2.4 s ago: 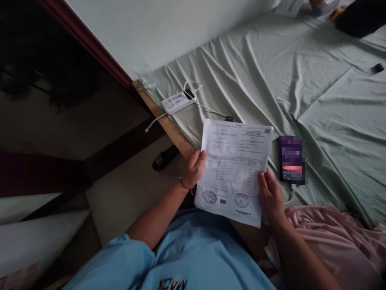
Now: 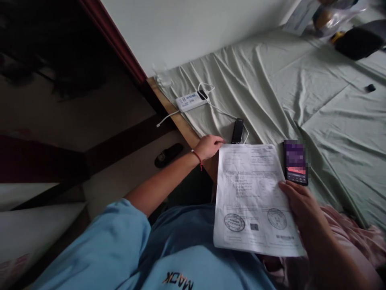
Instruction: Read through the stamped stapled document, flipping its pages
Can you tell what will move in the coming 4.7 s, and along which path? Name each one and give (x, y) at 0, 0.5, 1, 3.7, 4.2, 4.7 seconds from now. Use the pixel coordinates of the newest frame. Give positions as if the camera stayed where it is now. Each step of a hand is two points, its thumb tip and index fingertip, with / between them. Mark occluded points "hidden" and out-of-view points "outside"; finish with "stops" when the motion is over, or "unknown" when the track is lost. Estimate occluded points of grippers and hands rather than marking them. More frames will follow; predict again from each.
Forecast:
stamped stapled paper document: (254, 196) (251, 192) (249, 191) (271, 200) (250, 172) (244, 168)
left hand: (221, 144)/(226, 144) (224, 142)/(228, 143) (225, 140)/(228, 139) (221, 141)/(225, 146) (225, 151)/(223, 160) (219, 151)/(219, 156)
right hand: (276, 183)/(275, 186) (275, 184)/(274, 188) (274, 184)/(269, 188) (305, 197)/(296, 189) (276, 177)/(267, 175) (271, 177)/(264, 180)

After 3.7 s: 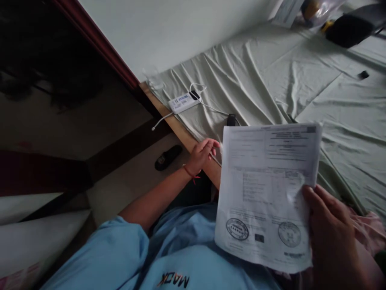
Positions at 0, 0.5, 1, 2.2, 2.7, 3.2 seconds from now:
stamped stapled paper document: (267, 193) (244, 168) (239, 164) (241, 158) (242, 161) (240, 163)
left hand: (214, 140)/(219, 144) (218, 149)/(218, 158) (212, 149)/(214, 155) (214, 146)/(213, 155) unknown
right hand: (298, 189)/(290, 181) (270, 171)/(263, 170) (265, 171)/(260, 175) (265, 172)/(264, 176) stops

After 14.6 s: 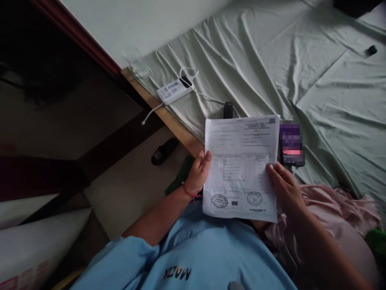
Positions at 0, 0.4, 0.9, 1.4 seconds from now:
stamped stapled paper document: (241, 168) (243, 172) (241, 176) (241, 180)
left hand: (209, 151)/(216, 153) (213, 160)/(214, 165) (214, 138)/(216, 147) (215, 137)/(215, 142)

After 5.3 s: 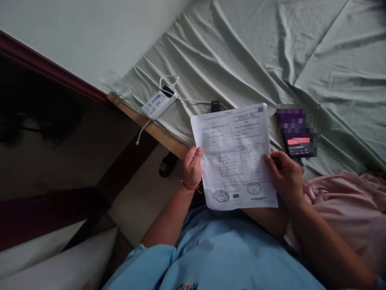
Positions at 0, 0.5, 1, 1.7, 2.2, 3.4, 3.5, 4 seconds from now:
stamped stapled paper document: (235, 158) (235, 160) (244, 154) (243, 153) (237, 152) stops
left hand: (201, 147)/(204, 156) (203, 147)/(206, 154) (206, 151)/(210, 155) (210, 151)/(209, 158) (202, 148)/(202, 159) (203, 149)/(203, 160) stops
right hand: (265, 156)/(264, 160) (265, 155)/(263, 161) (274, 153)/(269, 158) (273, 153)/(269, 163) (270, 154)/(267, 159) (269, 155)/(267, 159) (269, 155)/(268, 158) (264, 157)/(267, 157)

